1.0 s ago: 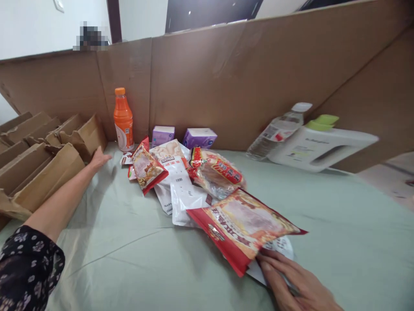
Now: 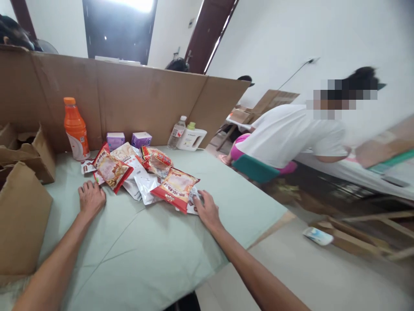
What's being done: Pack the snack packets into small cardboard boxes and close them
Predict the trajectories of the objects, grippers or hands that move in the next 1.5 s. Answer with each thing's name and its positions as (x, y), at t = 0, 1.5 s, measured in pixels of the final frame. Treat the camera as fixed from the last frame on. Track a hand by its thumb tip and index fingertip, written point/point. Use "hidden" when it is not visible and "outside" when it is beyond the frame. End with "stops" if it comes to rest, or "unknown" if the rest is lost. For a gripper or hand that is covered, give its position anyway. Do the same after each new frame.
left hand: (100, 190)/(97, 185) (117, 200)/(103, 184)

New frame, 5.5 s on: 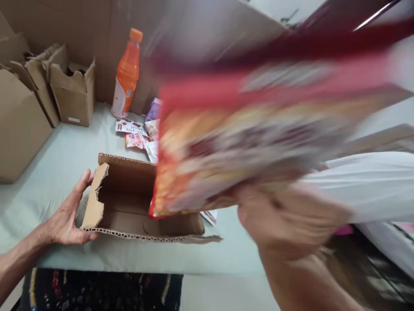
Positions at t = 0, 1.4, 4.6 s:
small cardboard box: (146, 200) (137, 199) (147, 221)
red and yellow snack packet: (259, 138) (135, 197) (148, 220)
white snack pouch: (163, 148) (163, 148) (168, 158)
left hand: (95, 229)/(86, 173) (91, 234)/(84, 172) (134, 265)/(178, 243)
right hand: (208, 184)/(199, 187) (165, 203)/(169, 215) (209, 185)/(194, 187)

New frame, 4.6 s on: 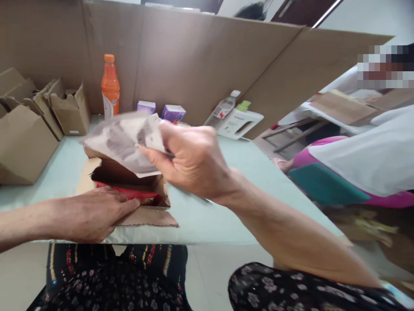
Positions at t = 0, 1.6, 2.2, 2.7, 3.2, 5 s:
small cardboard box: (126, 192) (133, 196) (130, 194) (124, 186) (125, 178) (186, 218)
red and yellow snack packet: (129, 193) (147, 200) (145, 200) (128, 196) hidden hidden
white snack pouch: (126, 141) (133, 188) (131, 188) (130, 187) hidden hidden
white snack pouch: hidden (208, 86) (119, 181) (126, 177) (126, 177) hidden
left hand: (118, 221)/(153, 205) (112, 229)/(136, 201) (109, 227)/(124, 201) (77, 208)/(78, 172) (90, 185)/(91, 158) unknown
right hand: (139, 147)/(140, 154) (201, 136)/(194, 127) (136, 191)/(130, 190) (166, 179)/(159, 172) (167, 187)/(152, 178) (222, 241)/(213, 218)

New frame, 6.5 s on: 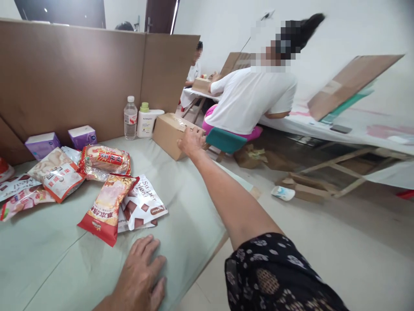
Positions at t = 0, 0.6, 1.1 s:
small cardboard box: (175, 135) (173, 143) (173, 143)
red and yellow snack packet: (109, 206) (109, 206) (60, 226)
white packet with chocolate squares: (142, 204) (142, 204) (91, 234)
left hand: (156, 281)/(166, 265) (163, 279)/(166, 267) outside
right hand: (179, 142)/(185, 132) (157, 185)/(155, 178) (99, 223)/(97, 199)

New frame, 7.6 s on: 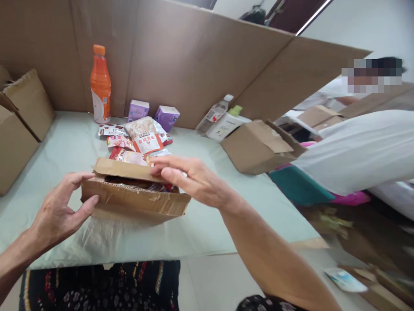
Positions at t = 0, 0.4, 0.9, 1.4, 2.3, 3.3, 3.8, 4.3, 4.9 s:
small taped cardboard box: (136, 192) (132, 185) (132, 186) (184, 223) (296, 180) (300, 192) stops
open cardboard box: (14, 151) hidden hidden hidden hidden outside hidden hidden (118, 192)
red and yellow snack packet: (129, 157) (129, 157) (129, 157) (129, 157) (129, 157) (128, 164) (133, 164) (190, 146) (173, 160)
left hand: (92, 191)/(96, 175) (94, 188)/(116, 180) (99, 194)/(113, 178) (139, 237)/(166, 212) (162, 234)/(175, 224) outside unknown
right hand: (158, 170)/(146, 166) (155, 209)/(143, 191) (156, 215)/(141, 191) (218, 269)/(201, 236) (320, 194)/(362, 183) (142, 178)/(136, 166) (148, 169)/(141, 163) (207, 151)/(200, 147) (178, 165)/(176, 156)

